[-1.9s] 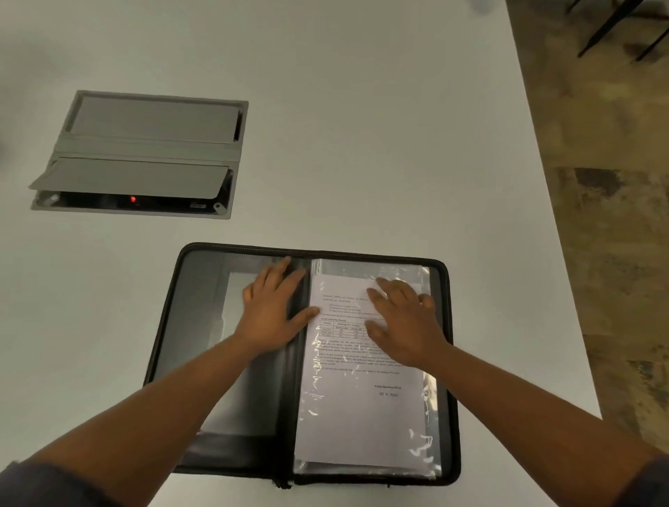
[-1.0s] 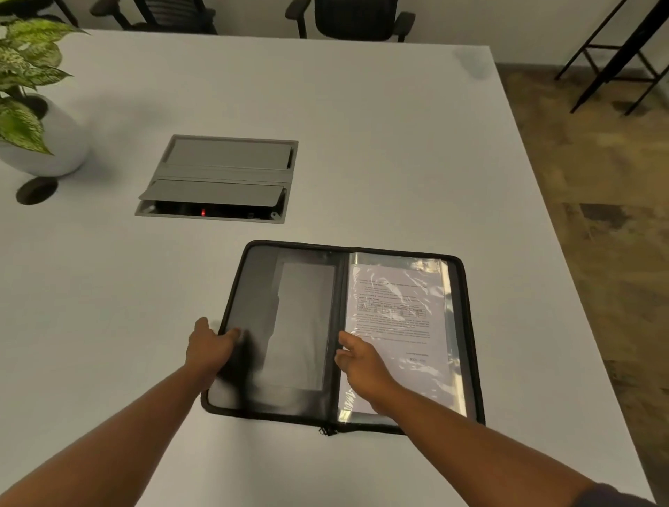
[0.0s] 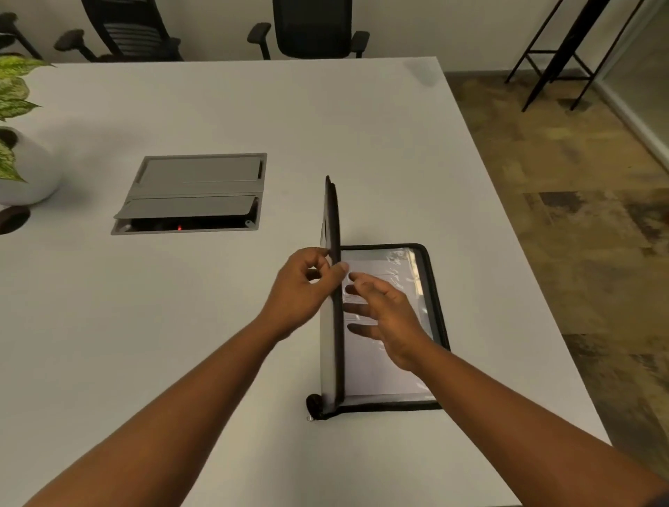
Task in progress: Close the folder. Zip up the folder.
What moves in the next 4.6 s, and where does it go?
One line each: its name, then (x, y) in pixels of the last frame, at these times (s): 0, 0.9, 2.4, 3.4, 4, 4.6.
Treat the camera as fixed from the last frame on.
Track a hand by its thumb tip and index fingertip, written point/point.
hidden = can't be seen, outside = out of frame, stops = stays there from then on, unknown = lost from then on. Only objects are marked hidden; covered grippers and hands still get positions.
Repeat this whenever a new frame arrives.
blue and black zip folder: (361, 319) (386, 326) (371, 316) stops
left hand: (342, 266)/(331, 282) (344, 370)/(329, 332) (303, 419)/(308, 417) (293, 406)/(298, 408) (301, 410)/(300, 403) (339, 401)/(341, 361)
right hand: (356, 281)/(350, 274) (436, 354)/(439, 333) (310, 440)/(317, 417) (319, 411)/(320, 425) (351, 409)/(354, 422) (346, 411)/(347, 417)

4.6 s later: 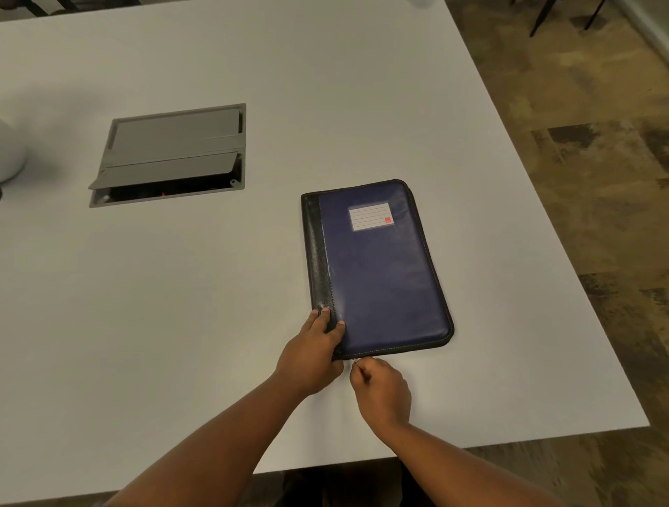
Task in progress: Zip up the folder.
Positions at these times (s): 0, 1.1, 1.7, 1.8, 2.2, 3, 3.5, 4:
left hand: (344, 356)/(342, 316) (332, 360)/(338, 324) (346, 364)/(343, 322) (371, 365)/(368, 314) (434, 352)/(448, 300) (438, 354)/(449, 308) (451, 288)/(419, 248) (444, 261)/(393, 220)
right hand: (351, 365)/(353, 371) (364, 363)/(369, 374) (445, 353)/(450, 363) (444, 352)/(449, 362) (444, 350)/(446, 357) (455, 315)/(463, 328) (447, 300)/(448, 305) (450, 296)/(458, 305)

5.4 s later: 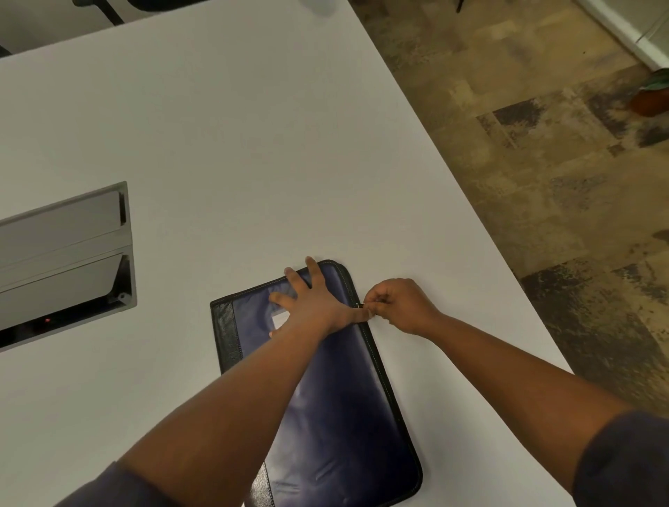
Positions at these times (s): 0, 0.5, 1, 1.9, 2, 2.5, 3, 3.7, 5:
left hand: (380, 311)/(308, 258) (367, 308)/(305, 261) (367, 308)/(314, 268) (336, 261)/(327, 267) (335, 261)/(326, 267) (267, 275)/(261, 282) (239, 282)/(230, 291) (227, 292)/(228, 292) (236, 291)/(229, 286)
right hand: (369, 308)/(366, 310) (364, 292)/(367, 294) (349, 262)/(347, 265) (334, 279)/(341, 273) stops

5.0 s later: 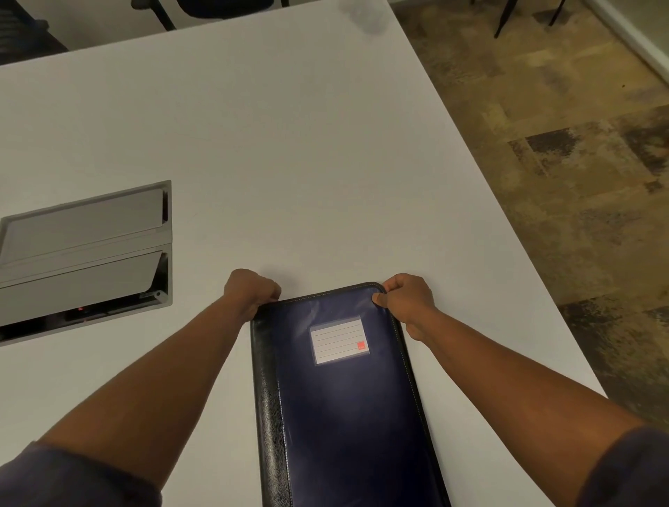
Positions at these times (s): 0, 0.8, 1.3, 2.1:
blue and black zip folder: (346, 408) (348, 412) (347, 420) (344, 433)
left hand: (272, 300)/(266, 294) (268, 307)/(271, 313) (281, 404)/(262, 347) outside/(285, 488)
right hand: (373, 295)/(381, 293) (374, 295)/(382, 290) (381, 381)/(385, 331) outside/(402, 476)

